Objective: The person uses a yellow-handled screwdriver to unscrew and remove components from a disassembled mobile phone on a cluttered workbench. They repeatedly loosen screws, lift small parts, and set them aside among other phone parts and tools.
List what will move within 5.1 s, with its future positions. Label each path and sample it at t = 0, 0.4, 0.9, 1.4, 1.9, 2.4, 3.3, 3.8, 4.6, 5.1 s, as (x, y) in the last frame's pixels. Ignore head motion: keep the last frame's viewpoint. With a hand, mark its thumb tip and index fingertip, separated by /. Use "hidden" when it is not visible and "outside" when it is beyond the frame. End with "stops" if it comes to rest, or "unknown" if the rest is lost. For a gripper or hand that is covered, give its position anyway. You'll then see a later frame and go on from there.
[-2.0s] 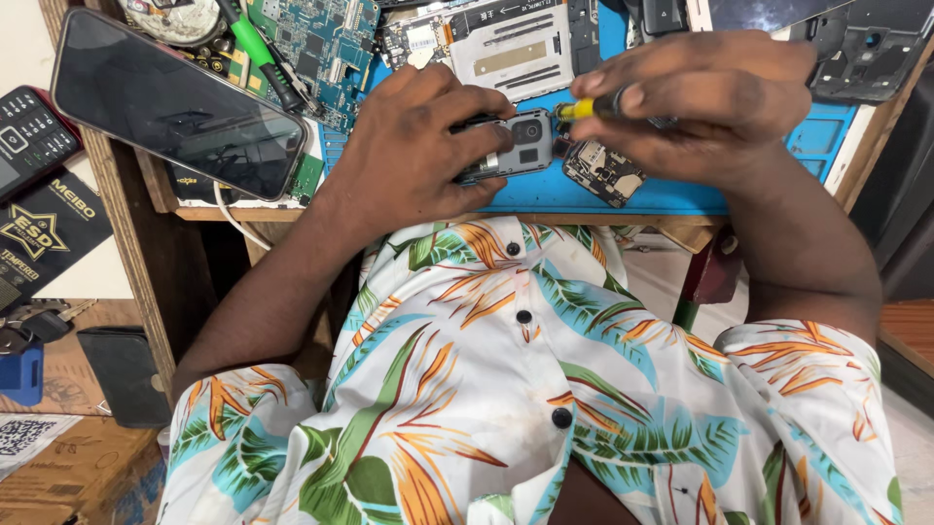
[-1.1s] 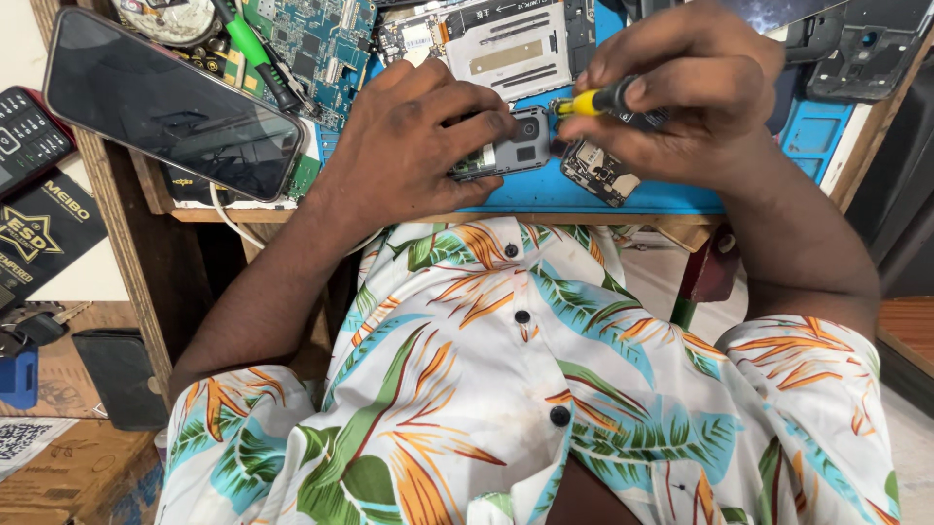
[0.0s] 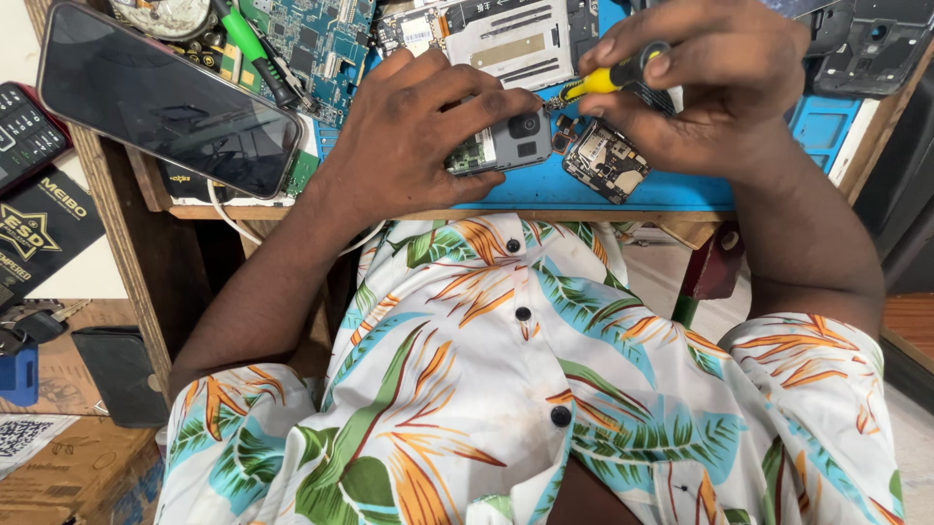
yellow-handled screwdriver: (598, 82) (583, 97) (589, 85) (588, 100) (589, 86) (612, 77) (692, 31) (693, 39) (690, 33) (641, 60)
small grey phone with open back: (496, 143) (496, 144) (496, 143) (498, 140) (497, 141) (498, 141) (506, 124) (521, 128) (518, 141) (516, 146)
left hand: (493, 183)/(530, 107) (494, 184)/(527, 108) (493, 188)/(528, 101) (494, 190)/(531, 91) (493, 194)/(527, 85) (492, 193)/(532, 91) (497, 166)/(527, 155) (509, 173)/(534, 167) (514, 158)/(519, 120) (510, 197)/(530, 111)
right hand: (581, 104)/(661, 62) (583, 118)/(640, 79) (573, 120)/(648, 65) (574, 119)/(635, 95) (574, 112)/(638, 72) (597, 100)/(697, 47) (674, 60)/outside (677, 69)/outside (680, 69)/outside (621, 87)/(736, 24)

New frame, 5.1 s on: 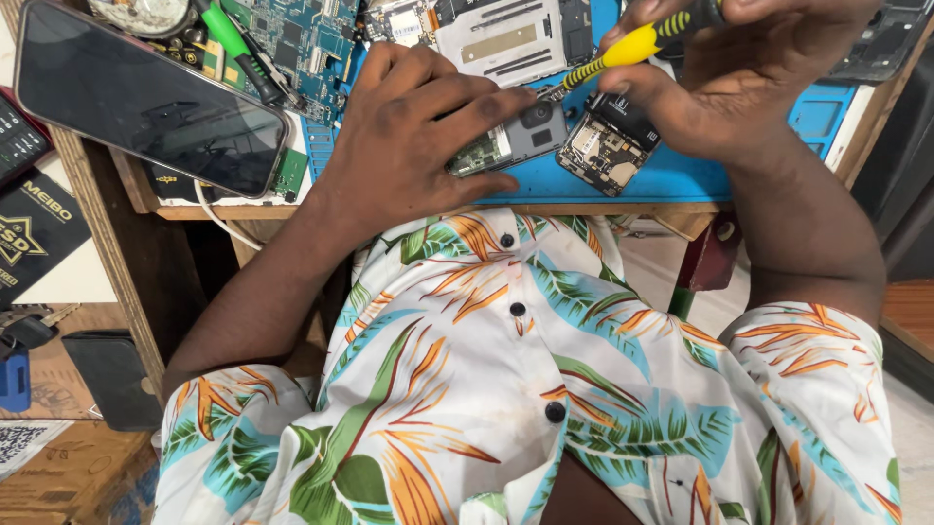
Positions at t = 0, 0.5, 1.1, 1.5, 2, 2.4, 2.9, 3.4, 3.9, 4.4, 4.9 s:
yellow-handled screwdriver: (629, 50) (584, 72) (565, 87) (542, 106) (509, 114) (518, 112) (518, 120) (517, 116) (513, 123) (497, 112) (507, 126)
small grey phone with open back: (505, 140) (498, 136) (494, 136) (489, 135) (484, 142) (487, 142) (483, 141) (475, 145) (481, 160) (476, 148) (471, 147)
left hand: (500, 192)/(518, 104) (487, 175)/(520, 87) (491, 187)/(517, 53) (489, 188)/(511, 51) (494, 189)/(506, 44) (490, 187)/(509, 37) (491, 190)/(507, 43) (488, 204)/(508, 39) (486, 212)/(511, 40) (487, 205)/(506, 32) (485, 198)/(506, 25)
right hand: (610, 78)/(724, 11) (573, 104)/(668, 37) (550, 115)/(634, 71) (521, 126)/(582, 107) (507, 129)/(525, 113) (533, 126)/(538, 115) (508, 151)/(547, 126) (520, 148)/(527, 126) (520, 141)/(520, 124) (525, 138)/(513, 115) (533, 134)/(520, 135)

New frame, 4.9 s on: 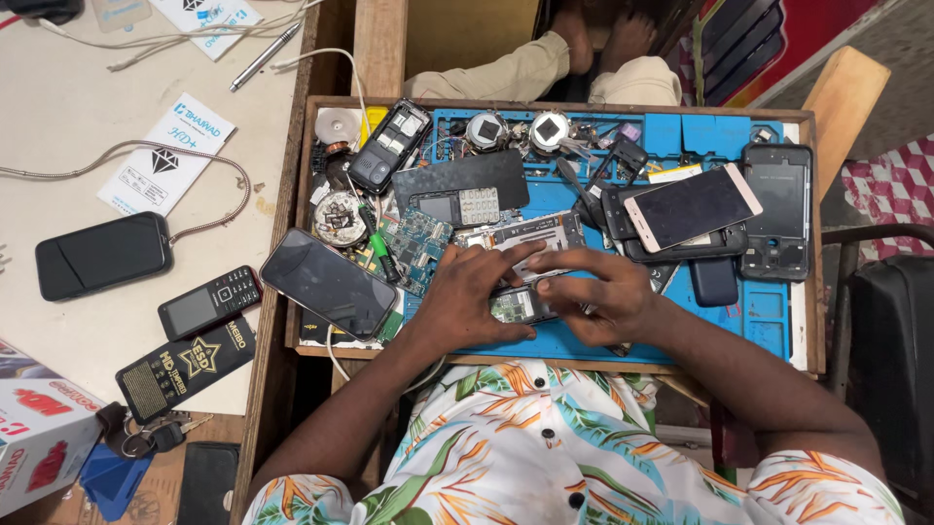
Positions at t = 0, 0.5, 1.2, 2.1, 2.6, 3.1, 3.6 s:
yellow-handled screwdriver: (540, 287) (542, 285) (539, 283) (550, 271) (546, 276) (548, 274) (553, 270)
right hand: (556, 296)/(546, 287) (539, 304)/(548, 283) (542, 301)/(549, 282) (543, 286)/(559, 263) (549, 298)/(560, 270) (548, 285)/(560, 267) (554, 282)/(571, 257)

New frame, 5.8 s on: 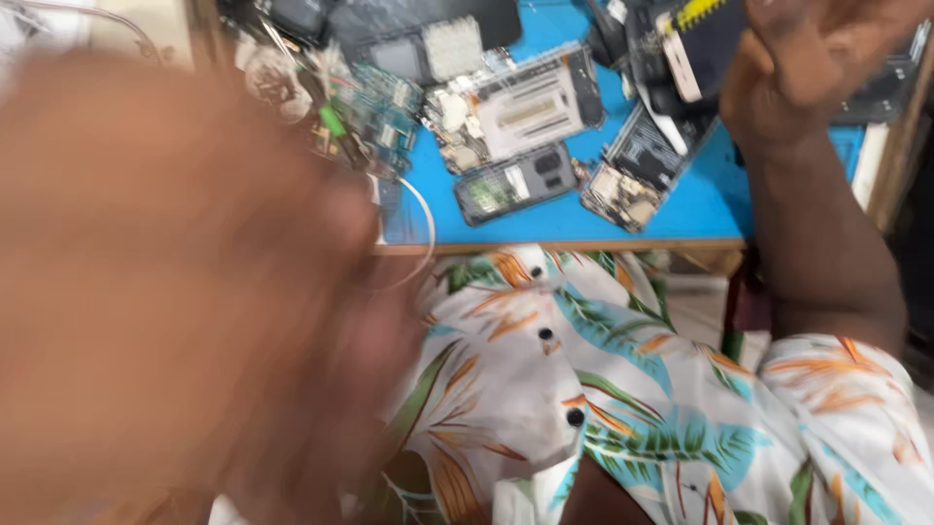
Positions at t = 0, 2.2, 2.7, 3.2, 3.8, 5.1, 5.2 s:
yellow-handled screwdriver: hidden outside outside outside (575, 50) (463, 141) (452, 138)
small grey phone with open back: (515, 184) (515, 184) (515, 184) (515, 184) (515, 184) (443, 185) (445, 183)

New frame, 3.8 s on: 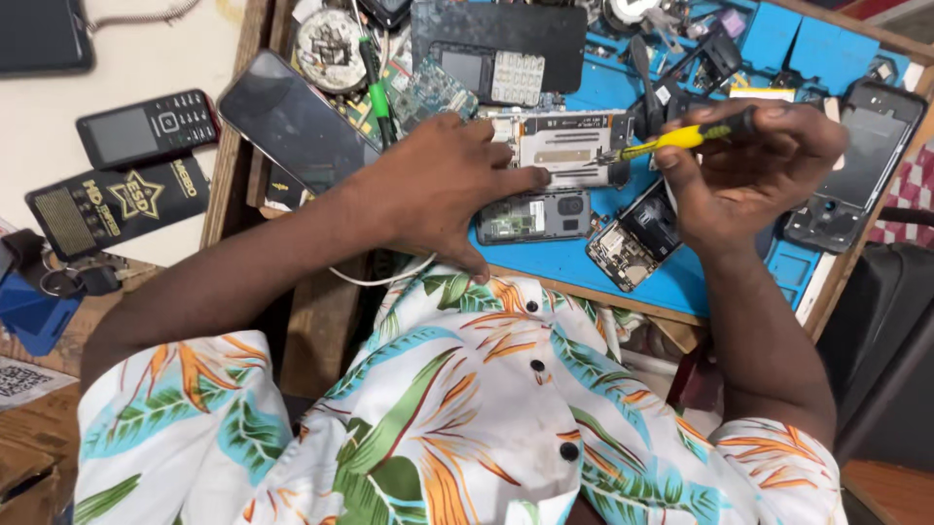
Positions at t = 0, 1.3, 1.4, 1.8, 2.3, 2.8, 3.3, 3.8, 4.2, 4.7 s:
yellow-handled screwdriver: (680, 139) (569, 176) (565, 170) (559, 180) (570, 177) (573, 182) (575, 176) (574, 191) (571, 183) (567, 165)
small grey phone with open back: (534, 217) (540, 211) (542, 210) (541, 210) (543, 210) (545, 209) (546, 209) (546, 210) (547, 208) (543, 200)
left hand: (484, 264)/(547, 175) (509, 250)/(511, 187) (510, 249)/(510, 187) (510, 246)/(509, 187) (510, 247)/(509, 187) (512, 245)/(514, 185) (513, 247)/(514, 185) (513, 247)/(515, 186) (513, 246)/(517, 185) (511, 241)/(510, 178)
right hand: (667, 149)/(768, 120) (550, 191)/(596, 166) (543, 196)/(595, 159) (564, 189)/(585, 168) (559, 215)/(601, 170) (572, 195)/(602, 175) (560, 199)/(607, 172) (573, 200)/(599, 191) (581, 196)/(605, 184) (573, 182)/(594, 153)

